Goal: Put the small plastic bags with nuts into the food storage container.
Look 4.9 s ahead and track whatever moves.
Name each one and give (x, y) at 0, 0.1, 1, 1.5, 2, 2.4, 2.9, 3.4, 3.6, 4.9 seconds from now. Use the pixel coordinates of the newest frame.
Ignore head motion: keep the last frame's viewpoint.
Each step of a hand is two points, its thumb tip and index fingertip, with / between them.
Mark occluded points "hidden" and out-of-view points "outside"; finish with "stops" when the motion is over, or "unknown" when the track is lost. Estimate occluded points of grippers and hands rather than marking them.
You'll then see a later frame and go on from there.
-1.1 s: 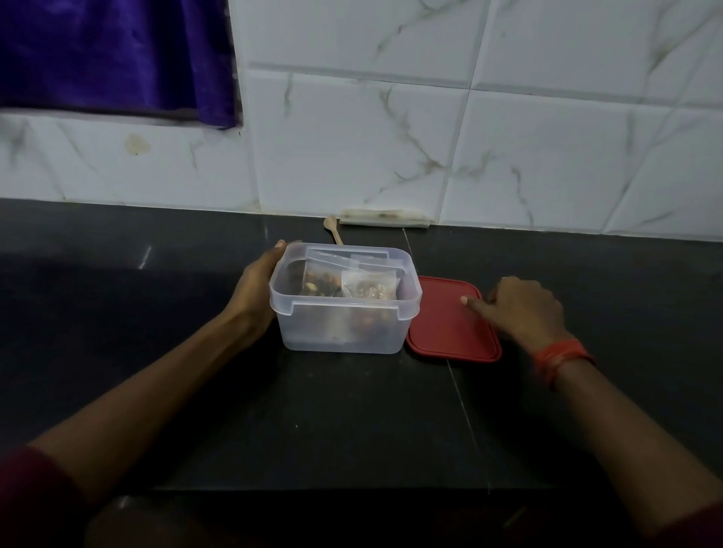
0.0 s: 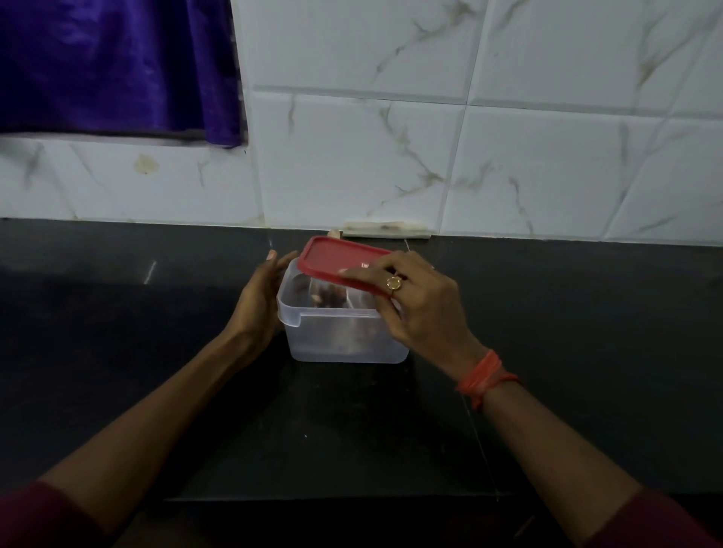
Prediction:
clear plastic food container: (345, 322) (344, 322) (344, 325) (348, 324) (350, 326) (351, 327) (349, 327) (343, 314) (315, 259) (301, 227)
red container lid: (352, 264) (346, 269) (345, 279) (346, 280) (351, 283) (352, 285) (350, 284) (342, 273) (314, 219) (300, 202)
left hand: (276, 254)/(304, 258) (280, 256)/(311, 258) (288, 264)/(285, 262) (294, 238)/(301, 239) (314, 259)/(317, 246) (313, 257)/(320, 247) (310, 266)/(317, 248) (274, 277)/(284, 299) (246, 218)/(258, 245) (259, 202)/(257, 217)
right hand: (378, 284)/(356, 260) (368, 289)/(349, 267) (342, 298)/(336, 284) (404, 251)/(398, 241) (413, 267)/(404, 253) (409, 266)/(401, 257) (392, 266)/(404, 249) (407, 278)/(405, 276) (376, 226)/(372, 234) (343, 248)/(343, 235)

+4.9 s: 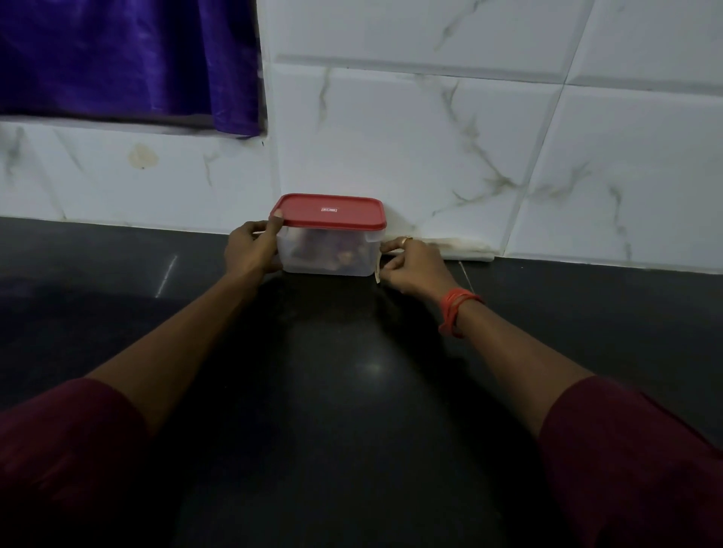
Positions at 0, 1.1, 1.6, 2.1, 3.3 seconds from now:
left hand: (276, 209)/(273, 227) (258, 205)/(266, 224) (263, 205)/(265, 221) (278, 209)/(267, 217) (437, 278)/(414, 254)
right hand: (382, 274)/(383, 254) (379, 267)/(375, 270) (377, 272)/(372, 269) (403, 254)/(409, 241) (471, 266)/(482, 252)

